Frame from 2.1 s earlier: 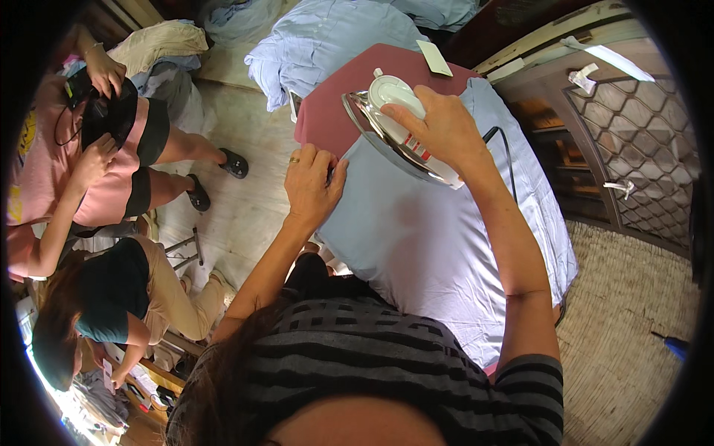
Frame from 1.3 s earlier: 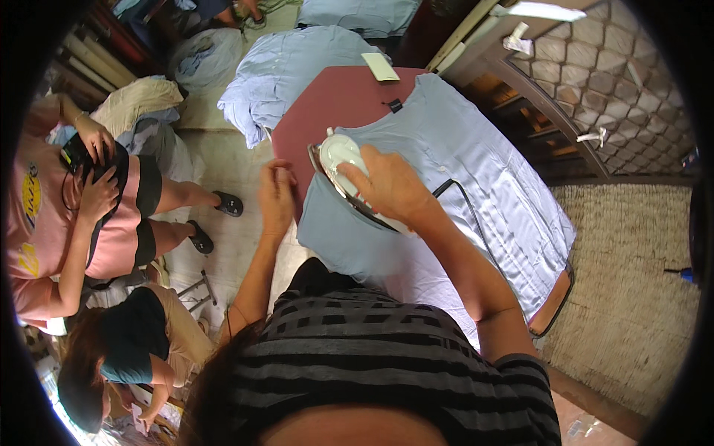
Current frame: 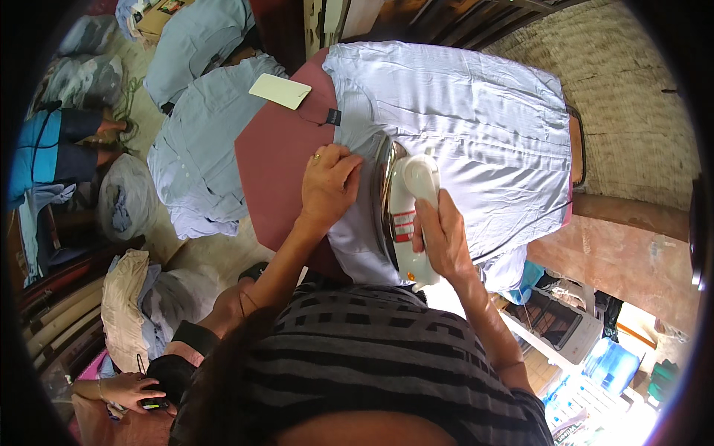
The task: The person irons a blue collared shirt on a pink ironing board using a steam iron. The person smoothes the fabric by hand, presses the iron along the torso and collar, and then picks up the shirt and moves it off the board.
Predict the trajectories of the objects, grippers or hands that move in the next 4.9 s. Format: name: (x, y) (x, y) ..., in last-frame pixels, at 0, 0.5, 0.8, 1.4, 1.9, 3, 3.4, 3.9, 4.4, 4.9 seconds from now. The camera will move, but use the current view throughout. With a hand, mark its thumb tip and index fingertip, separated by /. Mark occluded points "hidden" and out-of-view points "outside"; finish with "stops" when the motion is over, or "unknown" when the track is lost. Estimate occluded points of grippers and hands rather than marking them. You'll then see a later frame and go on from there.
white steam iron: (408, 214) (409, 213) (447, 194) (444, 102) (434, 91) (467, 95) (433, 175) (415, 168) (440, 197) (406, 199)
light blue buttoned shirt: (452, 151) (452, 150) (441, 130) (432, 149) (440, 145) (435, 156) (444, 140) (444, 140) (444, 140) (447, 182)
left hand: (357, 166)/(360, 159) (357, 165)/(360, 158) (372, 124)/(372, 117) (372, 130)/(374, 125) (367, 132)/(366, 128) (361, 121)/(366, 113) (354, 92)/(357, 70) (348, 90)/(350, 66) (330, 122)/(316, 95) (311, 176)/(299, 188)
right hand: (417, 206)/(416, 211) (420, 206)/(424, 213) (457, 175)/(461, 186) (453, 103)/(453, 95) (448, 91)/(450, 81) (464, 73)/(467, 78) (438, 157)/(451, 162) (418, 151)/(432, 160) (444, 188)/(453, 182) (396, 192)/(410, 174)

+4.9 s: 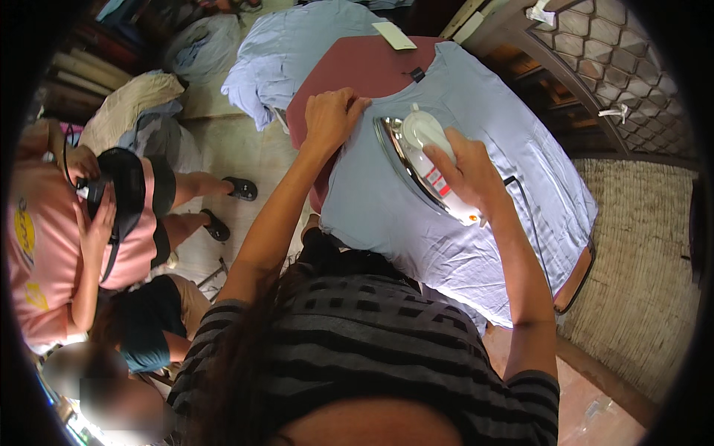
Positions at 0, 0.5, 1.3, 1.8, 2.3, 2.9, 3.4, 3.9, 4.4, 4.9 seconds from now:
white steam iron: (430, 165) (400, 145) (413, 189) (421, 187) (453, 190) (537, 239) (514, 224) (528, 211) (521, 156) (540, 193)
light blue buttoned shirt: (469, 184) (466, 196) (461, 161) (478, 188) stops
left hand: (372, 104)/(355, 108) (344, 154)/(335, 167) (346, 164)/(335, 173) (356, 144)/(361, 142) (374, 151)/(382, 137) (473, 165)/(482, 137) (470, 161)/(480, 134) (468, 157)/(475, 127) (456, 140)/(458, 111) (457, 138)/(457, 107)
right hand: (429, 147)/(446, 153) (392, 123)/(408, 124) (411, 178)/(421, 175) (424, 176)/(434, 178) (461, 176)/(467, 187) (546, 230)/(546, 228) (526, 209)/(525, 214) (535, 196)/(538, 198) (522, 145)/(530, 138) (545, 180)/(550, 182)

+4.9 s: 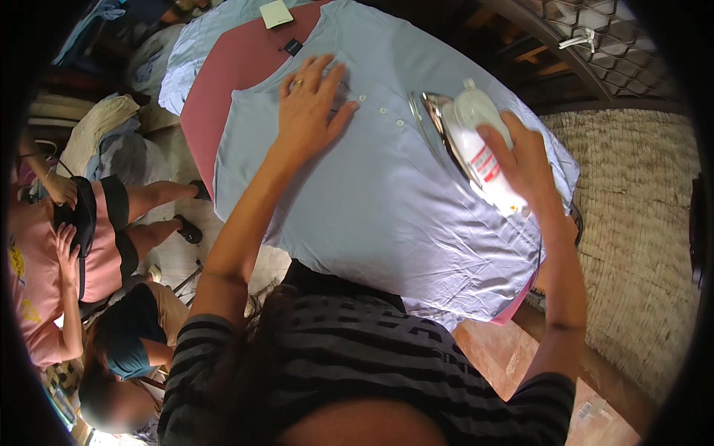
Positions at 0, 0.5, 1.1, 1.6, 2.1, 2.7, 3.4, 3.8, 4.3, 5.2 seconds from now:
white steam iron: (474, 147) (432, 187) (408, 176) (435, 176) (486, 242) (542, 263) (557, 306) (559, 264) (570, 268) (571, 271)
light blue buttoned shirt: (390, 167) (390, 167) (390, 167) (390, 167) (390, 167) (390, 167) (390, 167) (390, 167) (449, 174) (393, 173)
left hand: (353, 100)/(343, 65) (339, 96)/(326, 93) (324, 101)/(332, 93) (379, 144)/(390, 109) (366, 136)/(382, 102) (462, 214)/(480, 180) (493, 226)/(509, 208) (536, 223)/(547, 225) (548, 232)/(550, 228) (217, 141)/(195, 125)
right hand: (476, 128)/(491, 132) (436, 187)/(454, 185) (416, 190)/(433, 190) (447, 185)/(455, 166) (488, 240)/(498, 232) (541, 261)/(550, 247) (569, 296)/(559, 304) (575, 251)/(567, 254) (561, 270)/(576, 264) (493, 295)/(505, 292)

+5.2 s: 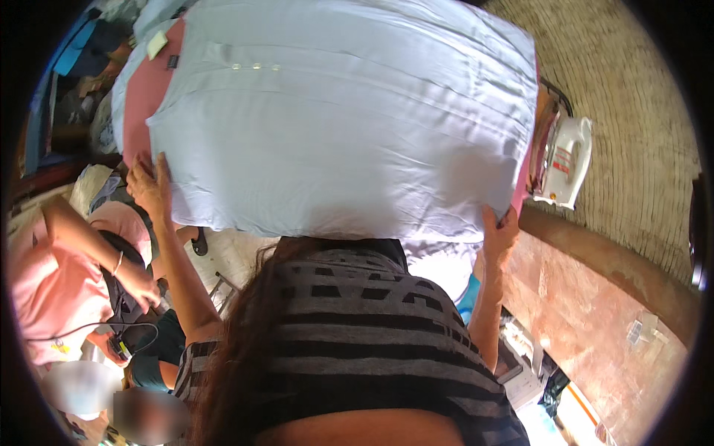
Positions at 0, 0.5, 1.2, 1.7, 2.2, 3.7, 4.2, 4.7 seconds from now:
light blue buttoned shirt: (340, 117) (339, 97) (350, 103) (360, 107) (352, 111) (288, 109) (294, 103) (302, 106)
left hand: (163, 156)/(143, 152) (161, 175)/(164, 192) (174, 80)/(166, 72) outside (221, 37)/(217, 26) (176, 114)/(167, 97) (177, 170)/(168, 171) (241, 140)/(225, 111)
right hand: (487, 211)/(502, 204) (498, 209)/(498, 208) (517, 136)/(528, 128) (528, 53)/(536, 48) (496, 10)/outside (188, 48)/(176, 45) (216, 132)/(210, 122) (191, 47)/(189, 48)

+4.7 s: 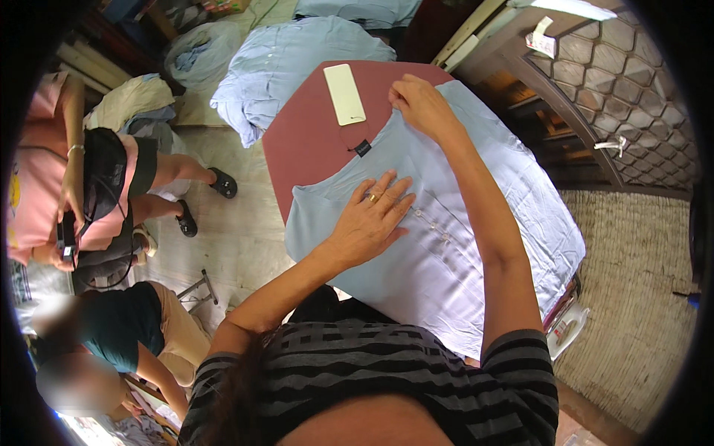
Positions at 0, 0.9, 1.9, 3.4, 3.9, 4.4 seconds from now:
white steam iron: (566, 327) (565, 328) (527, 321) (480, 122) (467, 104) (462, 99)
light blue buttoned shirt: (441, 223) (471, 245) (471, 245) (447, 221) (451, 220) (454, 221)
left hand: (402, 230)/(410, 199) (467, 233)/(486, 202) (424, 239)/(431, 205) (408, 79)/(402, 75) (397, 88)/(388, 86) (399, 83)/(388, 88)
right hand: (397, 96)/(392, 94) (553, 329)/(572, 331) (537, 322)/(540, 317) (486, 99)/(495, 110) (470, 77)/(480, 91) (462, 68)/(473, 82)

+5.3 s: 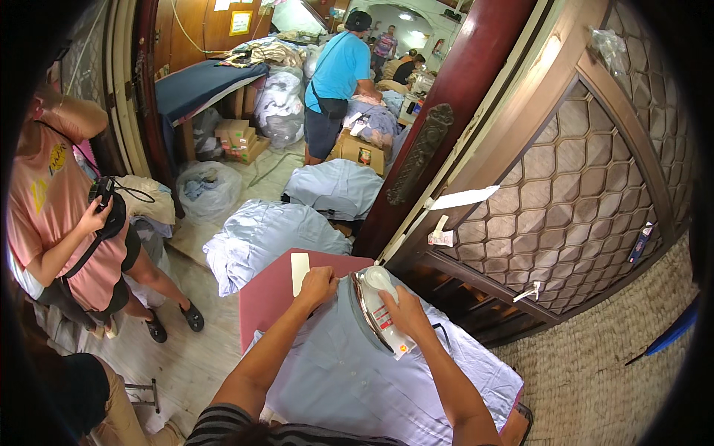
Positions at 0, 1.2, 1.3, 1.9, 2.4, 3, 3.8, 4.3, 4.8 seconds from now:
white steam iron: (380, 311) (373, 291) (372, 288) (366, 290) (359, 291) (367, 304) (312, 419) (299, 392) (289, 377)
light blue buttoned shirt: (385, 379) (376, 381) (377, 382) (365, 380) (358, 380) (354, 383) (364, 393) stops
left hand: (336, 279)/(331, 279) (280, 329)/(277, 321) (279, 329)/(275, 321) (275, 329)/(268, 320) (263, 329)/(254, 335) (261, 326)/(254, 329) (265, 336)/(258, 335) (268, 332)/(263, 331) (257, 364)/(254, 362)
right hand: (380, 289)/(391, 295) (370, 268)/(383, 275) (369, 265)/(382, 273) (365, 272)/(376, 272) (359, 275)/(367, 272) (364, 281)/(374, 282) (316, 420)/(329, 411) (298, 388)/(314, 382) (288, 370)/(307, 369)

